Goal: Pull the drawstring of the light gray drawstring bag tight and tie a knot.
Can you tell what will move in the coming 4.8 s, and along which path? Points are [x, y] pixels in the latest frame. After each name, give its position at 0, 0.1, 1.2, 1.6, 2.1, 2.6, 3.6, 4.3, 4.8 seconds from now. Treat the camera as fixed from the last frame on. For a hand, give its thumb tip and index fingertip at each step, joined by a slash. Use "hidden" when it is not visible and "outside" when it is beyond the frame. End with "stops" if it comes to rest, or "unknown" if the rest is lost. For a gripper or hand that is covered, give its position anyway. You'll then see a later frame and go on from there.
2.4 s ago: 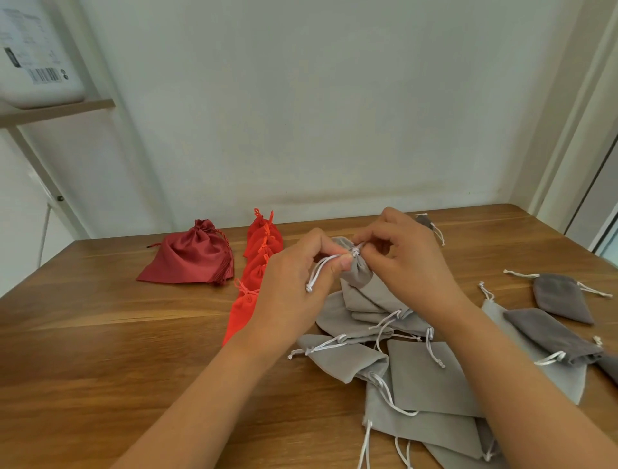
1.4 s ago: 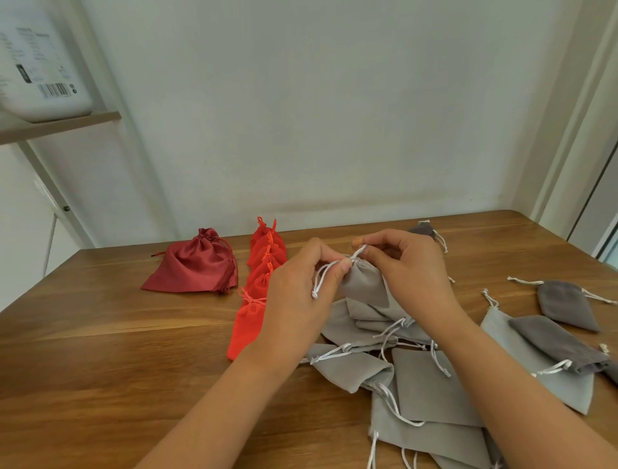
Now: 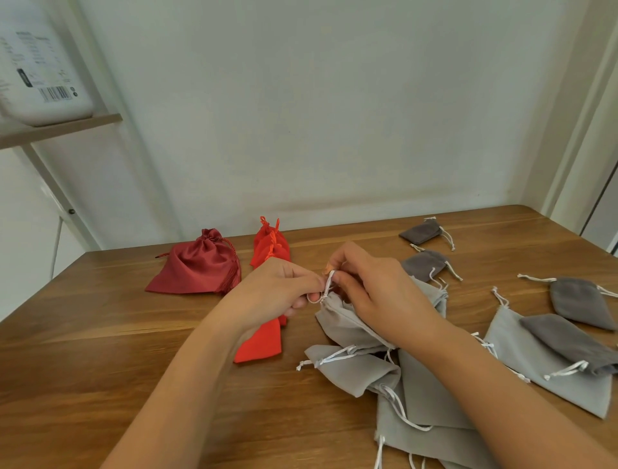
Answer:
light gray drawstring bag: [350, 317] [352, 315] [333, 239] [335, 244] [351, 258] [350, 280] [364, 309] [337, 317] [351, 313]
left hand: [326, 286]/[321, 306] [336, 287]/[337, 302] [333, 266]/[328, 263] [331, 270]/[328, 265] [338, 288]/[331, 284] [333, 284]/[324, 280] [334, 283]/[338, 280] [331, 263]/[338, 257] [338, 265]/[339, 262]
right hand: [333, 272]/[329, 271] [333, 271]/[330, 270] [334, 269]/[336, 267] [337, 278]/[335, 273] [340, 283]/[325, 266] [331, 282]/[327, 251] [342, 267]/[350, 291] [344, 275]/[354, 257] [360, 267]/[373, 257]

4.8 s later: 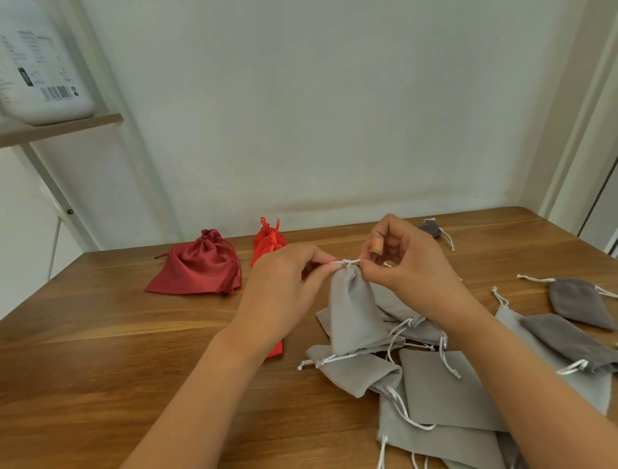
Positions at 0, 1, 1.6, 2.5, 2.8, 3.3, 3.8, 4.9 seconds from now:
light gray drawstring bag: [354, 311] [382, 293] [323, 232] [318, 231] stops
light gray drawstring bag: [391, 303] hidden [390, 289] [381, 260] [340, 254] [343, 248] [363, 245] [359, 303]
left hand: [339, 265]/[340, 262] [365, 282]/[354, 270] [304, 222]/[305, 224] [373, 233]/[369, 240] [321, 227]/[322, 234] [346, 295]/[347, 290] [327, 280]/[327, 291] [329, 289]/[331, 288]
right hand: [361, 267]/[374, 256] [377, 243]/[381, 235] [371, 279]/[381, 253] [382, 228]/[389, 206] [366, 239]/[363, 230] [372, 236]/[373, 223] [385, 236]/[376, 230] [330, 295]/[319, 284]

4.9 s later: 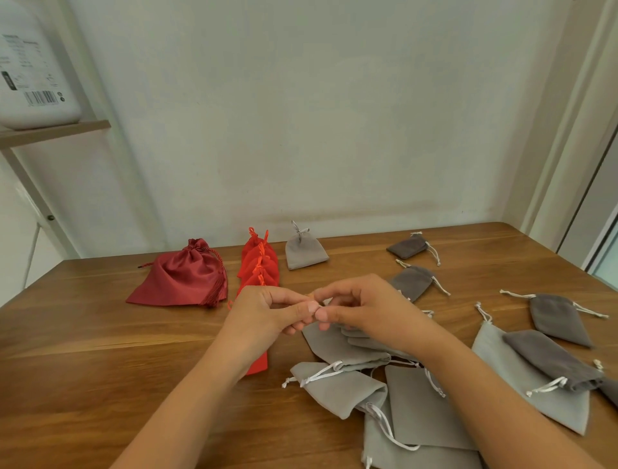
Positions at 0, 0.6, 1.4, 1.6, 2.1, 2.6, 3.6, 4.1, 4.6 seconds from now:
light gray drawstring bag: [346, 319] [359, 316] [358, 328] [359, 329] [364, 328] [333, 311] [292, 299] [296, 306] [295, 301]
left hand: [316, 304]/[318, 303] [313, 286]/[316, 271] [307, 281]/[316, 270] [306, 281]/[317, 274] [308, 282]/[325, 278] [280, 270]/[289, 268] [229, 249]/[237, 245] [235, 250]/[246, 246] [225, 251]/[232, 249]
right hand: [317, 310]/[306, 299] [323, 285]/[315, 283] [316, 289]/[309, 296] [317, 292]/[313, 300] [317, 301]/[321, 308] [368, 321]/[363, 304] [358, 282]/[350, 271] [344, 299]/[333, 300] [360, 290]/[349, 301]

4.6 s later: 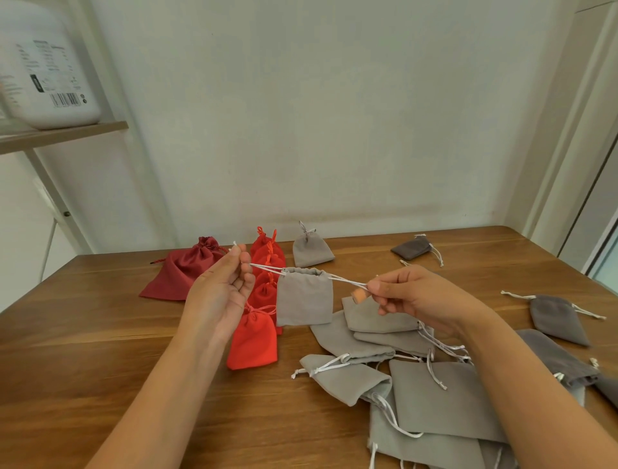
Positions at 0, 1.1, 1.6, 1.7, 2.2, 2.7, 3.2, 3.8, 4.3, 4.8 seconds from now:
light gray drawstring bag: [304, 297] [352, 267] [345, 313] [346, 315] [365, 311] [357, 291] [340, 309] [344, 336] [339, 330] [334, 319]
left hand: [238, 248]/[245, 246] [266, 257]/[272, 253] [275, 262]/[284, 256] [275, 269]/[270, 254] [359, 311]/[366, 344] [349, 308]/[363, 314] [314, 273]/[327, 280] [340, 312]/[325, 344] [347, 305]/[334, 335] [325, 289]/[330, 302]
right hand: [366, 288]/[356, 298] [432, 229]/[437, 238] [362, 263]/[360, 266] [363, 268]/[346, 263] [371, 249]/[359, 250] [374, 234]/[367, 234] [351, 265]/[339, 269] [327, 285]/[313, 282] [327, 284]/[312, 273] [336, 284]/[331, 279]

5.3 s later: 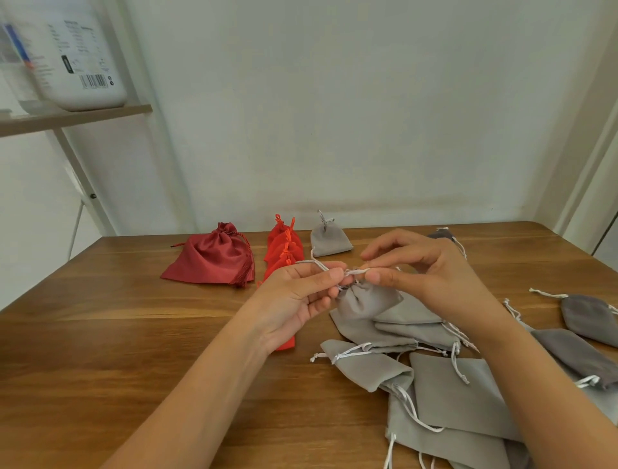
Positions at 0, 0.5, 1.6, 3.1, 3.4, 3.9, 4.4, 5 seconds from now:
light gray drawstring bag: [367, 301] [372, 323] [378, 291] [350, 323] [360, 318] [392, 297] [386, 287] [369, 290]
left hand: [341, 276]/[349, 272] [353, 275]/[364, 285] [353, 289]/[354, 273] [350, 278]/[350, 268] [348, 274]/[351, 273] [351, 275]/[355, 275] [342, 270]/[345, 273] [341, 271]/[341, 275]
right hand: [369, 278]/[360, 270] [363, 269]/[359, 263] [368, 255]/[357, 249] [352, 284]/[346, 275] [361, 269]/[356, 282] [389, 235]/[377, 259] [388, 244]/[380, 248] [390, 249]/[397, 257]

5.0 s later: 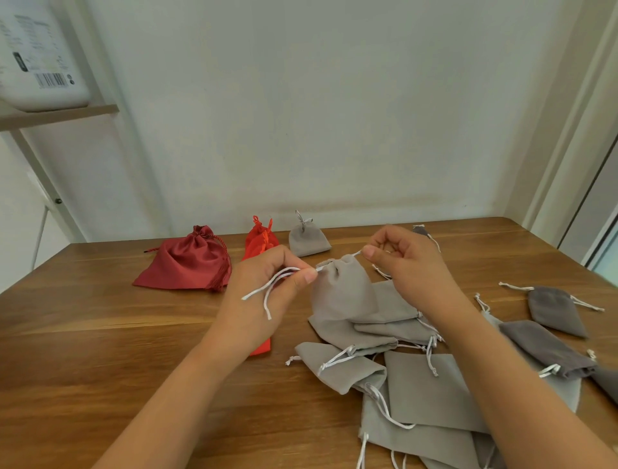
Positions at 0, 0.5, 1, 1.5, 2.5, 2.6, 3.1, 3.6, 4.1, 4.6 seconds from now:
light gray drawstring bag: [343, 290] [314, 319] [317, 344] [318, 328] [323, 304] [326, 300] [334, 312] [341, 310] [340, 316] [341, 323]
left hand: [313, 272]/[313, 277] [315, 267]/[307, 286] [320, 295]/[318, 318] [311, 275]/[315, 299] [304, 282]/[312, 276] [305, 285]/[312, 276] [313, 289]/[315, 278] [319, 289]/[326, 279] [316, 284]/[317, 283] [324, 292]/[329, 284]
right hand: [363, 248]/[370, 256] [328, 267]/[329, 273] [316, 270]/[317, 274] [311, 279]/[313, 251] [312, 286]/[309, 284] [310, 288]/[309, 286] [314, 286]/[304, 275] [314, 295]/[319, 294] [320, 276]/[326, 284] [320, 296]/[333, 278]

